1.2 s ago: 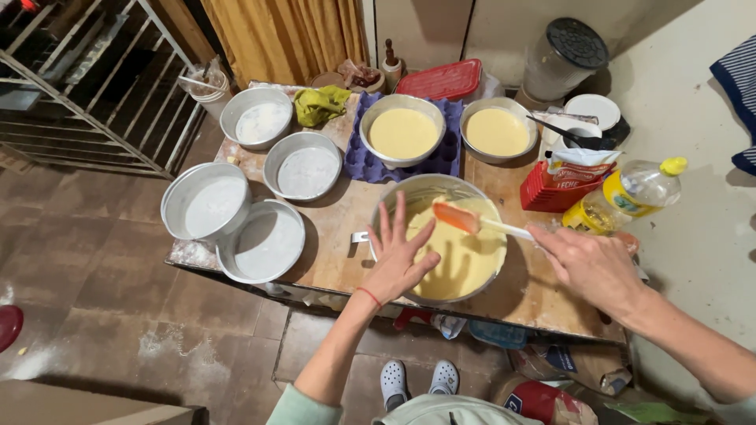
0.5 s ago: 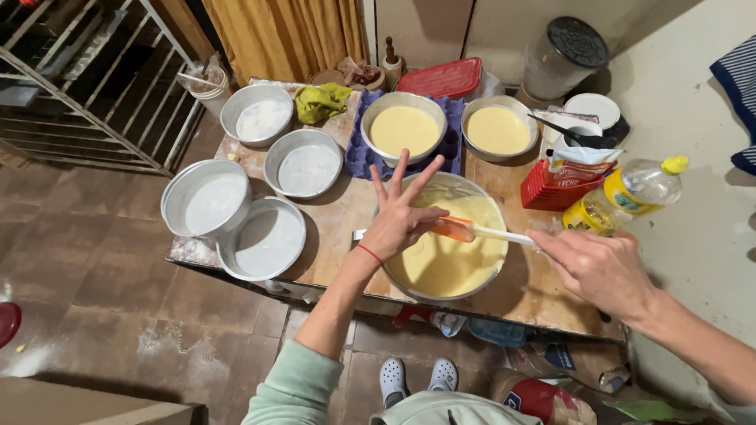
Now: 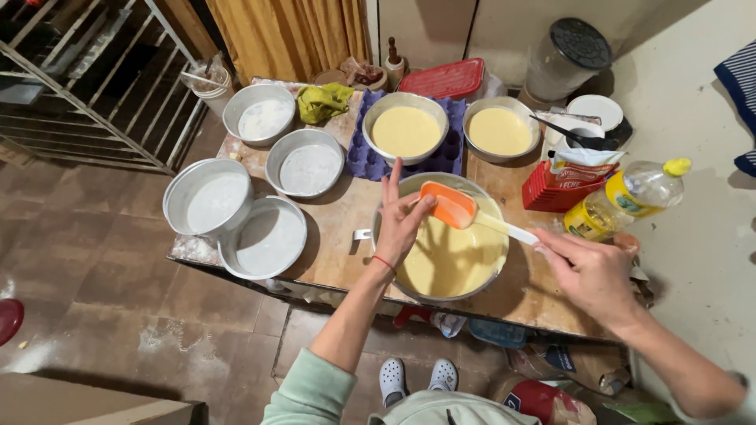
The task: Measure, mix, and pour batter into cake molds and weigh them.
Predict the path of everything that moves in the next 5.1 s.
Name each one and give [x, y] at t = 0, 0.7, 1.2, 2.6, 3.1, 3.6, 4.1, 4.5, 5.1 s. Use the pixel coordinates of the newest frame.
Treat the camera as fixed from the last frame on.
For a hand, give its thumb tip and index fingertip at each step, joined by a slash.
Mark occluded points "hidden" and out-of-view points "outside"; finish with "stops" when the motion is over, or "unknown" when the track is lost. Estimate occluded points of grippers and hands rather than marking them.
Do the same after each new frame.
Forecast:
orange spatula with white handle: [478, 217] [467, 217] [460, 210] [470, 235] [483, 235] [495, 235] [501, 231] [497, 215] [529, 231]
left hand: [433, 202]/[436, 198] [430, 192]/[433, 206] [434, 196]/[438, 192] [438, 218]/[439, 190] [436, 203]/[408, 176] [452, 221]/[434, 187] [452, 207]/[451, 202] [447, 204]/[455, 212] [447, 303]/[433, 286]
right hand: [542, 250]/[538, 231] [514, 252]/[514, 236] [500, 247]/[500, 230] [522, 279]/[514, 253] [534, 277]/[529, 253] [546, 279]/[541, 254] [563, 274]/[555, 249] [550, 261]/[548, 239] [580, 277]/[579, 254]

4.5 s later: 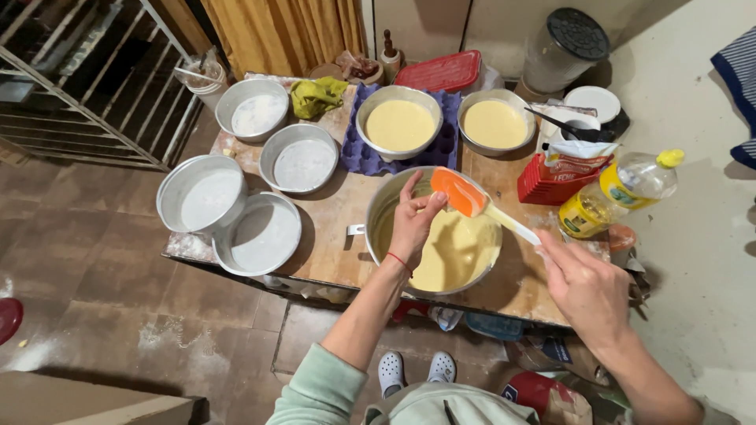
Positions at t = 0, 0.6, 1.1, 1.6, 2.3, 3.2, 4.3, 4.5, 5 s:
orange spatula with white handle: [489, 209] [522, 225] [531, 224] [496, 240] outside hidden hidden hidden hidden
left hand: [440, 199]/[448, 206] [441, 298]/[428, 281] [404, 261]/[397, 271] [443, 246]/[422, 202] outside unknown
right hand: [542, 255]/[540, 233] [573, 270]/[571, 247] [584, 271]/[581, 247] [537, 287]/[537, 268] outside unknown

